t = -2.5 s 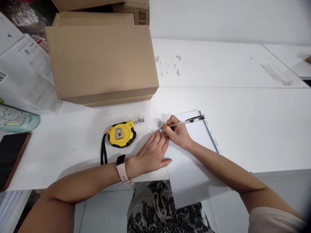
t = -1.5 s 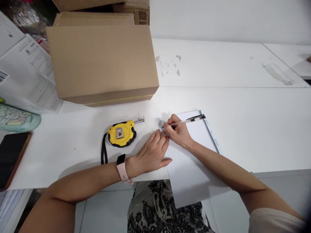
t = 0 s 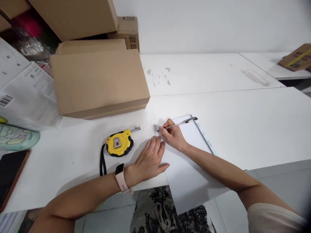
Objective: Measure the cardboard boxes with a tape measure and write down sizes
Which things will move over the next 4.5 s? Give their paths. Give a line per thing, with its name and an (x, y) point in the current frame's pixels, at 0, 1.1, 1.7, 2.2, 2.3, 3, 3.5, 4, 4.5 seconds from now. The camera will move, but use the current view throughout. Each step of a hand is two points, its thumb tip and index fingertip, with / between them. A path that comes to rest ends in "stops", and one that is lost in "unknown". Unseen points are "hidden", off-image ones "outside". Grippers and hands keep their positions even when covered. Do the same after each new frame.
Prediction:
clear pen with black cap: (177, 125) (174, 126) (174, 125) (174, 125) (174, 125) (175, 125) (178, 130) (175, 134) (172, 135)
left hand: (169, 164)/(164, 143) (168, 164)/(164, 143) (169, 164)/(164, 142) (168, 165)/(164, 143) (168, 164)/(164, 143) (169, 165)/(164, 143) (168, 164)/(164, 143) (108, 149)/(101, 138) (129, 155)/(113, 133)
right hand: (159, 127)/(164, 130) (158, 130)/(163, 131) (158, 130)/(163, 132) (159, 130)/(163, 132) (159, 130)/(164, 132) (159, 130)/(164, 132) (164, 124)/(163, 124) (180, 123)/(170, 119) (141, 132)/(134, 130)

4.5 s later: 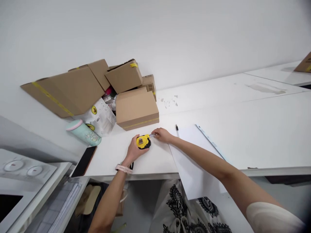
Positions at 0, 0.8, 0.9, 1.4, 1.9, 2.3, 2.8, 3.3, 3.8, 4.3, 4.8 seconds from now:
yellow and black tape measure: (143, 142) (106, 117) (106, 117) (106, 113) (106, 112) (108, 110) (110, 111) (110, 113) (103, 127) stops
closed cardboard box with yellow tape: (138, 111) (138, 111) (138, 111) (138, 111) (138, 111) (138, 111) (138, 111) (136, 111) (135, 124) (129, 125) (129, 125)
left hand: (148, 149)/(139, 135) (104, 114)/(100, 114) (105, 114)/(101, 114) (105, 110)/(98, 108) (106, 108)/(102, 108) (107, 106)/(105, 107) (109, 107)/(106, 108) (109, 109)/(107, 111) (103, 122)/(102, 124) stops
right hand: (156, 136)/(151, 135) (152, 99)/(154, 100) (152, 99)/(154, 100) (153, 100)/(155, 102) (153, 100)/(155, 100) (153, 100)/(153, 99) (156, 101)/(154, 100) (157, 103)/(155, 105) (160, 112)/(162, 118) (157, 111)/(155, 111) (153, 112)/(151, 110)

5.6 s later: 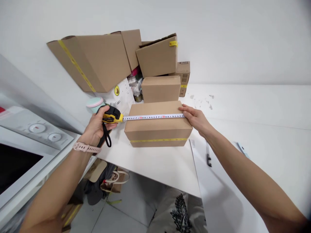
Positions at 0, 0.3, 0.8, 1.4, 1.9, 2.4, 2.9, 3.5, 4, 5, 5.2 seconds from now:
yellow and black tape measure: (110, 115) (110, 116) (111, 116) (97, 120) (150, 199) (197, 215) (196, 185) (201, 201) outside (125, 171) (123, 155)
closed cardboard box with yellow tape: (158, 124) (158, 124) (158, 124) (158, 124) (158, 124) (158, 124) (158, 124) (158, 124) (158, 124) (158, 124) (164, 133)
left hand: (110, 108)/(111, 112) (110, 109)/(111, 112) (110, 108)/(110, 113) (97, 113)/(92, 113) (133, 193)/(147, 183) (196, 227)/(202, 187) (195, 185)/(206, 182) (213, 210)/(204, 179) outside/(198, 181) (133, 183)/(123, 154) (123, 164)/(121, 145)
right hand: (183, 111)/(178, 109) (182, 112)/(178, 109) (183, 111)/(180, 109) (191, 110)/(187, 113) (223, 81)/(231, 80) (178, 89)/(176, 93) (169, 101)/(168, 103) (170, 102)/(170, 104) (206, 78)/(200, 83) (199, 138)/(194, 134) (194, 147)/(190, 138)

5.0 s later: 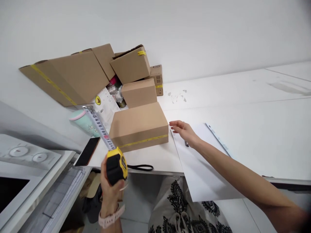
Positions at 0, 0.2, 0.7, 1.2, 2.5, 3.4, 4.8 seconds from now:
yellow and black tape measure: (116, 167) (112, 153) (109, 141) (107, 127) (173, 147) (192, 179) (109, 148)
closed cardboard box with yellow tape: (139, 127) (140, 125) (148, 127) (155, 132) (153, 132) (153, 132) (151, 132)
left hand: (124, 174)/(112, 154) (112, 160)/(109, 146) (99, 140)/(105, 130) (101, 121)/(104, 114) (187, 135)/(183, 141) (215, 174)/(198, 156) (113, 159)/(110, 130)
right hand: (173, 126)/(170, 123) (171, 133)/(167, 127) (174, 124)/(177, 116) (178, 113)/(184, 113) (161, 105)/(166, 108) (157, 106)/(164, 110) (174, 120)/(175, 115)

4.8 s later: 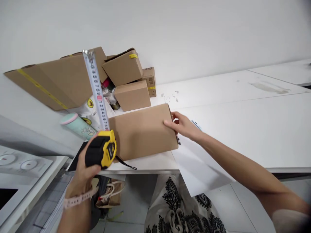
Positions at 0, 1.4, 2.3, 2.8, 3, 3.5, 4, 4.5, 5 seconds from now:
yellow and black tape measure: (102, 150) (130, 122) (125, 116) stops
clear pen with black cap: (178, 140) (178, 140) (185, 130) (185, 124) (178, 125) (179, 128) stops
closed cardboard box with yellow tape: (143, 133) (134, 124) stops
left hand: (106, 160)/(103, 133) (135, 128)/(132, 109) (169, 137)/(170, 130) (182, 158)/(176, 142) (181, 156)/(176, 142) (178, 153)/(175, 144) stops
right hand: (164, 120)/(165, 115) (173, 107)/(172, 107) (184, 131)/(179, 130) (180, 122)/(182, 128) (174, 124)/(169, 128) (167, 132)/(172, 134) (167, 135)/(172, 137) stops

